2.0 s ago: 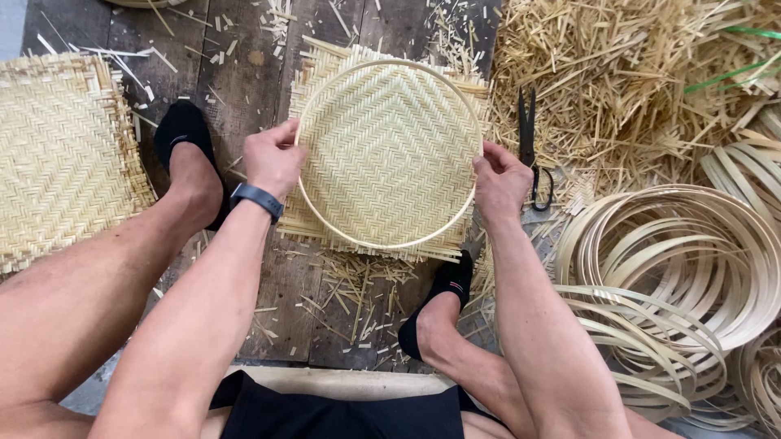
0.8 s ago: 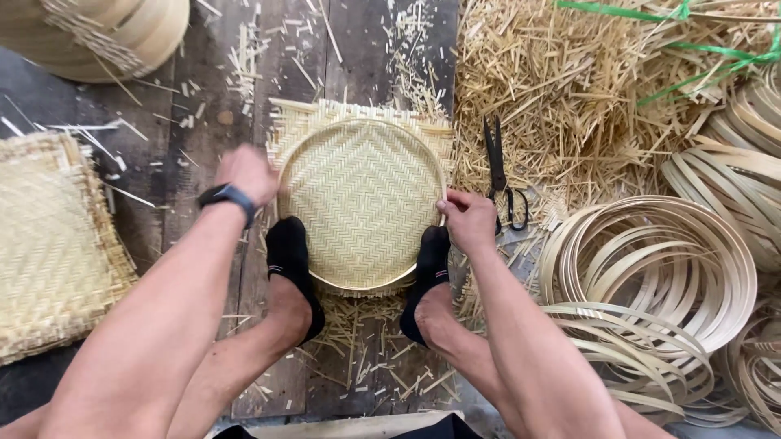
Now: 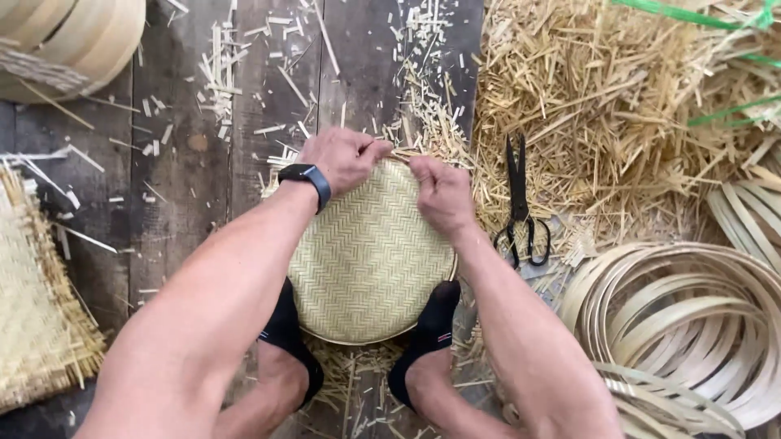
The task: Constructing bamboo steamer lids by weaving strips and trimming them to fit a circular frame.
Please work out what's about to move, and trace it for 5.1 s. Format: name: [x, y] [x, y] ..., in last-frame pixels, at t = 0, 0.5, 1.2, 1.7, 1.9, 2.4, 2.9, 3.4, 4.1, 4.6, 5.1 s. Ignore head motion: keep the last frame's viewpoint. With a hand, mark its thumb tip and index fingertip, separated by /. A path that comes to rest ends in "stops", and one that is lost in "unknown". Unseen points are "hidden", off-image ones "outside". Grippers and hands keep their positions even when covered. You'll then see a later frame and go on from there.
pale woven bamboo mat: [369, 248] [360, 250] [389, 213] [374, 256] [367, 268] [365, 275] [367, 259] [374, 279] [383, 273] [387, 271] [390, 276]
thin bamboo hoop: [369, 249] [360, 251] [388, 203] [374, 254] [366, 267] [365, 276] [366, 260] [370, 279] [379, 271] [383, 271] [387, 276]
round wooden mold: hidden hidden hidden [374, 254] [366, 267] [366, 276] [366, 260] [369, 279] [379, 271] [383, 271] [387, 276]
black scissors: [519, 207] [519, 207] [519, 207] [519, 207] [519, 207] [519, 207] [543, 234] [494, 282] [490, 235] stops
left hand: [386, 139]/[389, 146] [361, 130]/[356, 139] [206, 176]/[239, 166] [305, 242]/[299, 221] [363, 273]/[289, 249] [337, 282]/[315, 233] [399, 297]/[407, 231] [406, 315]/[414, 253] [386, 326]/[425, 264] [437, 286]/[380, 238] [426, 321]/[410, 252]
right hand: [412, 166]/[403, 173] [441, 185]/[433, 217] [574, 214]/[506, 195] [479, 241]/[486, 233] [384, 237]/[406, 195] [472, 223]/[478, 200] [533, 281]/[544, 270] [488, 306]/[521, 305] [518, 250]/[530, 258] [519, 263]/[536, 265] [524, 252]/[534, 254]

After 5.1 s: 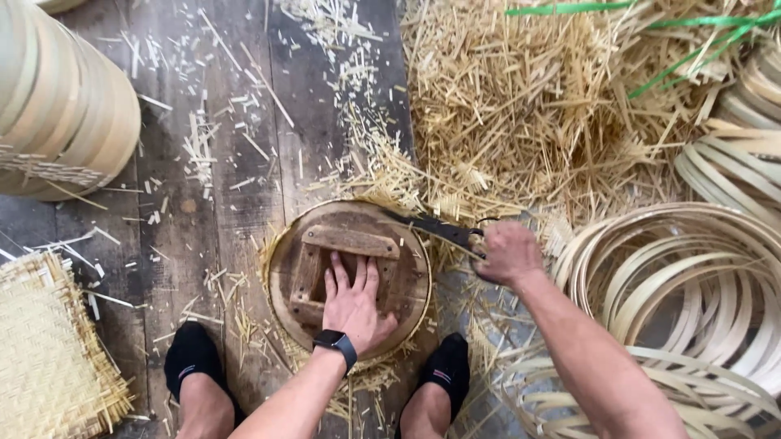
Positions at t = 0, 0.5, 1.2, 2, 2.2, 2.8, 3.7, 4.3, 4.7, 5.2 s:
pale woven bamboo mat: [348, 280] [345, 286] [328, 291] [333, 294] [328, 293] [330, 293] [333, 297] [330, 301] hidden hidden
thin bamboo hoop: [349, 282] [347, 286] [330, 292] [333, 296] [328, 294] [330, 293] [333, 297] [330, 301] [340, 297] [349, 299]
round wooden mold: [349, 282] [348, 284] [334, 290] [338, 290] [333, 289] [336, 290] [336, 294] [335, 297] [340, 298] [348, 301]
black scissors: [451, 233] [436, 226] [430, 239] [412, 235] [429, 238] [439, 245] [443, 245] [485, 224] stops
left hand: [392, 318]/[367, 257] [374, 339]/[375, 273] [382, 318]/[358, 250] [339, 343]/[381, 291] [376, 323]/[336, 262] [373, 344]/[365, 282] [382, 315]/[337, 256] [378, 340]/[364, 273] [357, 202]/[342, 217] [358, 205]/[344, 214]
right hand: [486, 243]/[495, 243] [462, 248]/[479, 242] [468, 243]/[477, 251] [444, 254]/[462, 244] [467, 245]/[479, 255] [460, 256]/[483, 264] [480, 267]/[484, 258] [503, 258]/[515, 263] [414, 288]/[419, 287] [422, 289]/[425, 294]

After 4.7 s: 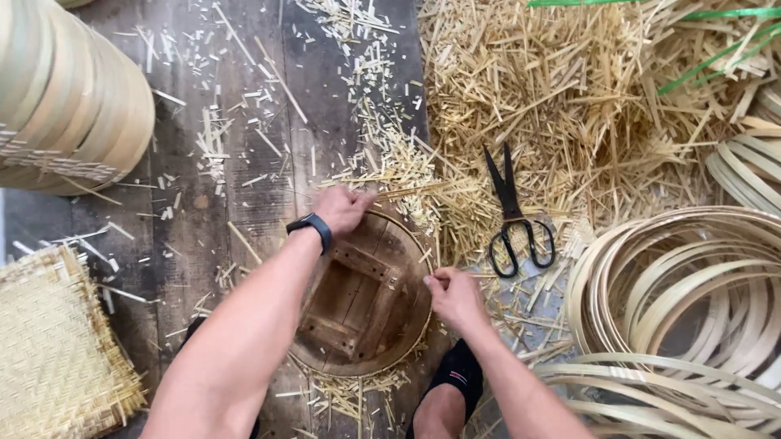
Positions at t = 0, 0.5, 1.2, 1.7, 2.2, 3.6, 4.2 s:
pale woven bamboo mat: hidden hidden hidden hidden [335, 303] outside outside
thin bamboo hoop: [354, 291] [363, 294] [351, 297] [333, 251] [335, 303] outside outside
round wooden mold: [353, 293] [360, 297] [357, 289] [347, 242] [353, 287] [485, 278] [369, 253]
left hand: [371, 197]/[356, 212] [372, 201]/[358, 209] [279, 297]/[277, 295] [303, 315]/[296, 316] [291, 302]/[276, 302] [329, 239]/[334, 232] [147, 294]/[81, 300]
right hand: [427, 285]/[432, 284] [435, 286]/[438, 291] [425, 323]/[427, 321] [414, 279]/[419, 280] [355, 263]/[358, 250] [560, 277]/[536, 267] [432, 280]/[425, 292]

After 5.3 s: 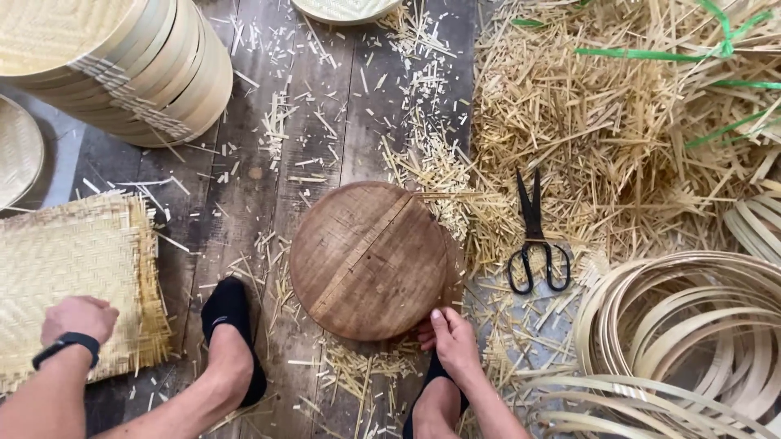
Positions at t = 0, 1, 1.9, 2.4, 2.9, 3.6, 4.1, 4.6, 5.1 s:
yellowish woven bamboo mat: [67, 290] [144, 200] [365, 250] [368, 252] [373, 258] [367, 256] [375, 260] [385, 264] [368, 253]
bunch of bamboo hoops: [641, 411] [641, 411] [641, 411] [641, 411] [641, 411] outside outside [777, 275] [735, 261]
left hand: [256, 308]/[242, 312] [243, 301]/[244, 295] [293, 266]/[286, 261] [299, 262]/[291, 254] [313, 262]/[299, 253] [310, 258]/[297, 252] [314, 259]/[302, 251] [320, 263]/[293, 243] [374, 225]/[359, 200]
right hand: [434, 308]/[425, 318] [474, 275]/[471, 257] [363, 294]/[363, 255] [366, 296]/[368, 258] [584, 318]/[609, 290] outside outside outside outside

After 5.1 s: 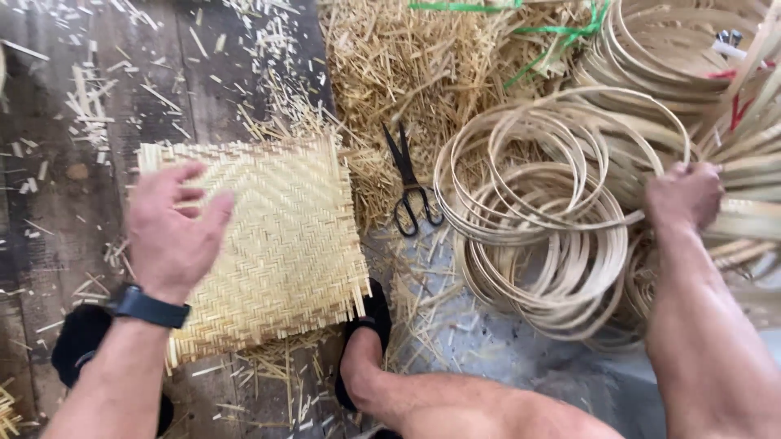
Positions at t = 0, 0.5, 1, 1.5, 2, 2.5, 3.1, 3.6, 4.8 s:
yellowish woven bamboo mat: [250, 248] [250, 248] [250, 248] [250, 248] [250, 248] [250, 248] [250, 248] [250, 248] [228, 242]
thin bamboo hoop: [598, 159] [614, 113] [316, 193] [249, 196] [203, 193] [231, 237] [234, 233] [234, 230] [232, 247]
bunch of bamboo hoops: [525, 174] [464, 168] stops
left hand: [234, 200]/[207, 176] [300, 216]/[295, 204] [126, 125]/[215, 156] [72, 184]/[109, 197] [45, 219]/[67, 208] [127, 256]/[117, 250] [134, 257]/[126, 253] [134, 254]/[130, 252] [210, 156]/[211, 168]
right hand: [680, 178]/[681, 184] [622, 160]/[617, 163] [417, 266]/[441, 268] [368, 151]/[356, 124] [321, 180]/[320, 156] [315, 210]/[320, 197] [319, 209]/[323, 201] [319, 210]/[321, 206] [259, 154]/[261, 165]

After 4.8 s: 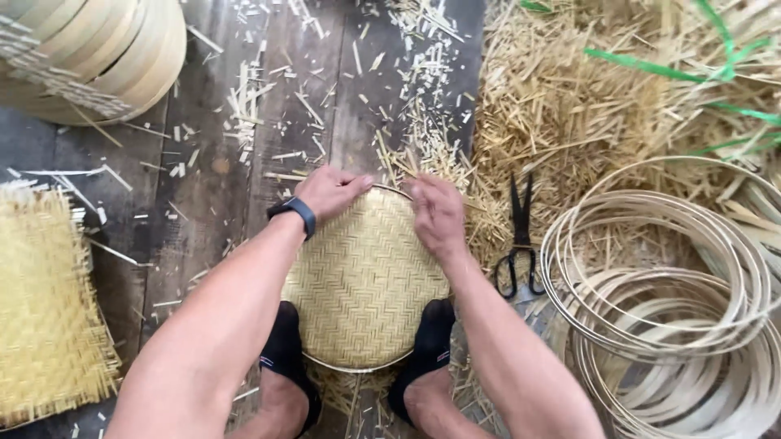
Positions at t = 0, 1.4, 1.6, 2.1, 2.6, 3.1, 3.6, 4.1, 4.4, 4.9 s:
round wooden mold: hidden hidden hidden [376, 258] [370, 262] [359, 259] [337, 289] [348, 273] [362, 276] [363, 274]
black scissors: [521, 239] [521, 239] [521, 239] [521, 239] [526, 241] [514, 256] [480, 284] [473, 266] [461, 257] [469, 259]
yellowish woven bamboo mat: [364, 276] [376, 309] [391, 297] [381, 272] [375, 268] [368, 267] [346, 303] [355, 286] [371, 289] [367, 288]
thin bamboo hoop: [364, 278] [373, 285] [383, 256] [376, 258] [370, 262] [359, 259] [337, 289] [348, 273] [362, 276] [363, 274]
left hand: [371, 175]/[365, 183] [268, 251]/[274, 266] [232, 254]/[262, 253] [301, 267]/[285, 257] [311, 296]/[295, 308] [421, 250]/[355, 207] [419, 271]/[347, 252] [419, 262]/[356, 246] [434, 278]/[375, 248] [431, 306]/[387, 254]
right hand: [421, 186]/[416, 192] [477, 278]/[448, 274] [544, 282]/[496, 265] [467, 265]/[474, 254] [503, 273]/[519, 253] [504, 291]/[526, 278] [482, 307]/[507, 296] [484, 276]/[500, 284] [475, 278]/[490, 276] [482, 281]/[497, 286]

